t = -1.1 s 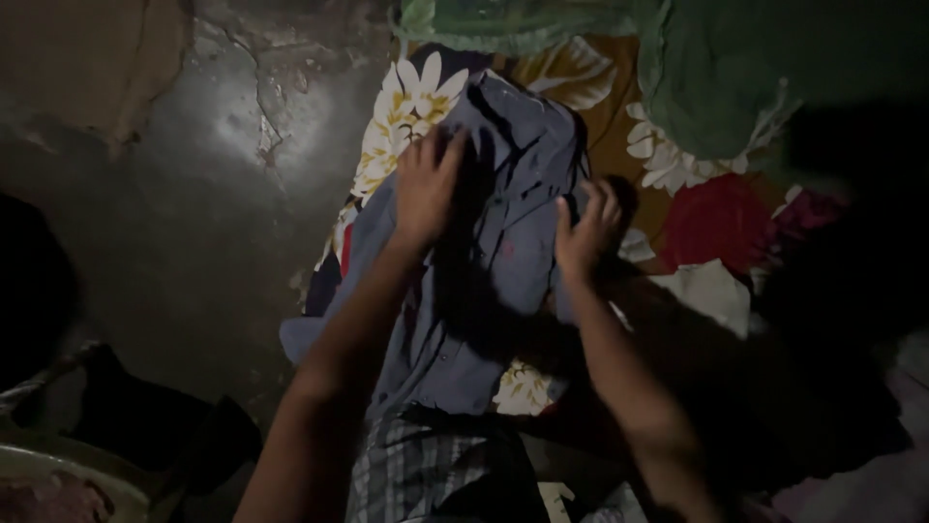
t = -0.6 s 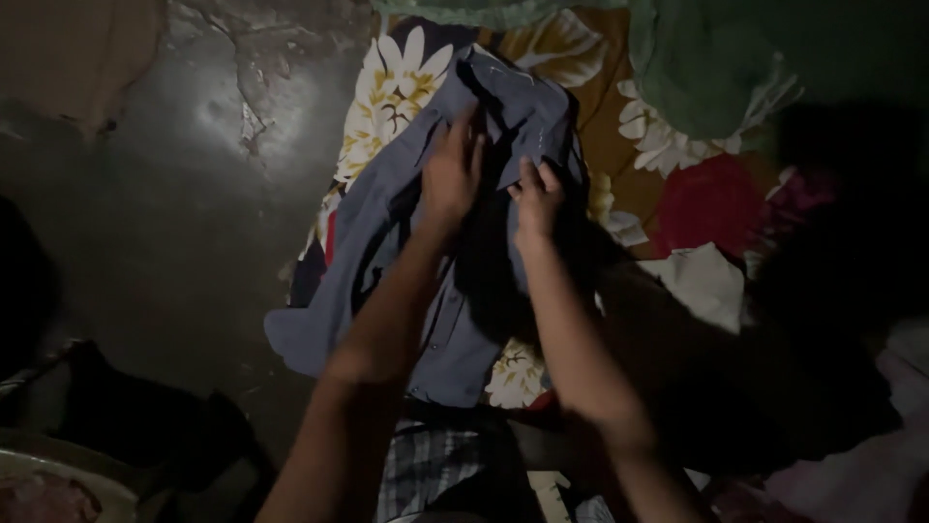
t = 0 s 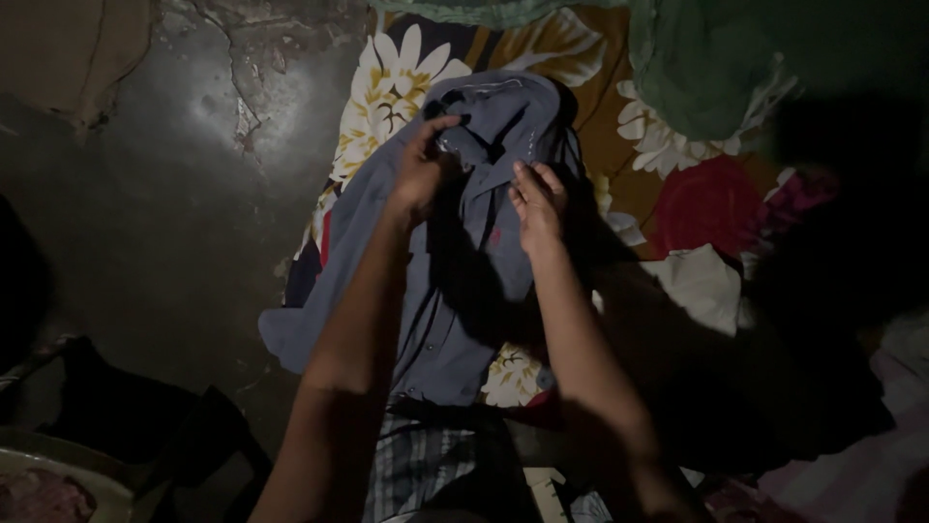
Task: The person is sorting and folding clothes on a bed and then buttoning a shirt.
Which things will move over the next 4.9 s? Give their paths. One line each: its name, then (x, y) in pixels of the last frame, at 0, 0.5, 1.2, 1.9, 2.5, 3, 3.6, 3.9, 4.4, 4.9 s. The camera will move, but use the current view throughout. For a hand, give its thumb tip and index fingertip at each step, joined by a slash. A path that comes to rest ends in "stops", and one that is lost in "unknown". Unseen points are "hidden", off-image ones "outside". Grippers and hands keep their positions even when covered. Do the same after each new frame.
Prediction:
blue-grey button-up shirt: (443, 247) (443, 244) (445, 242) (442, 244) (457, 244) (452, 242) (506, 219) (489, 196) (445, 202) (446, 230)
off-white garment: (685, 298) (685, 298) (685, 298) (685, 298) (685, 298) (685, 298) (685, 298) (685, 298) (711, 324) (751, 352)
left hand: (455, 160)/(460, 124) (480, 125)/(485, 108) (474, 109)/(483, 116) (451, 97)/(427, 76) (463, 148)/(470, 129) (478, 118)/(458, 72) (467, 52)/(466, 50) (495, 66)/(492, 65) (551, 320)/(529, 287) (581, 370)/(578, 347)
right hand: (518, 166)/(525, 167) (516, 161)/(521, 161) (521, 158)/(517, 153) (580, 155)/(585, 148) (573, 132)/(580, 113) (555, 160)/(570, 149) (676, 192)/(668, 215) (641, 221)/(681, 211) (630, 317)/(643, 287) (673, 338)/(676, 322)

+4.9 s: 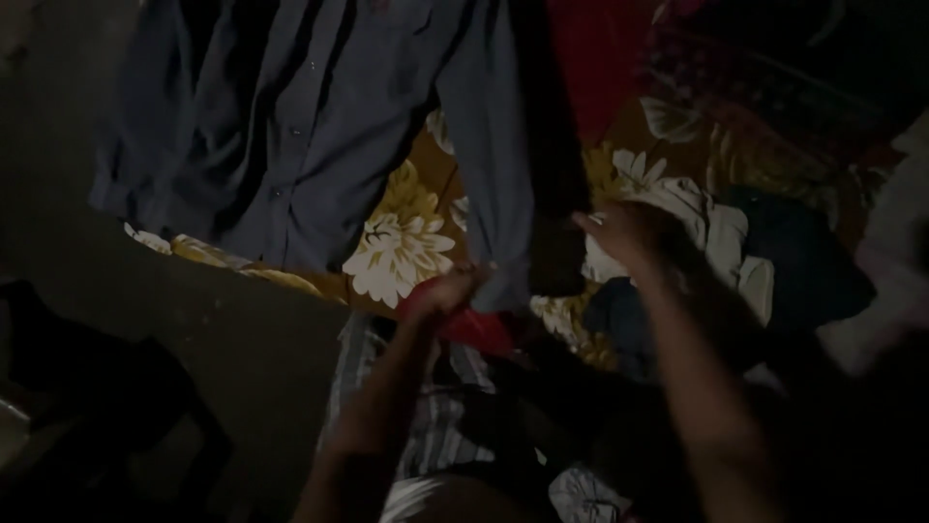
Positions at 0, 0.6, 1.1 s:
blue-grey button-up shirt: (305, 102) (309, 127) (318, 152)
left hand: (486, 273)/(490, 254) (480, 257)/(484, 240) (512, 275)/(504, 255)
right hand: (578, 219)/(593, 211) (554, 241)/(564, 227) (552, 258)/(561, 257)

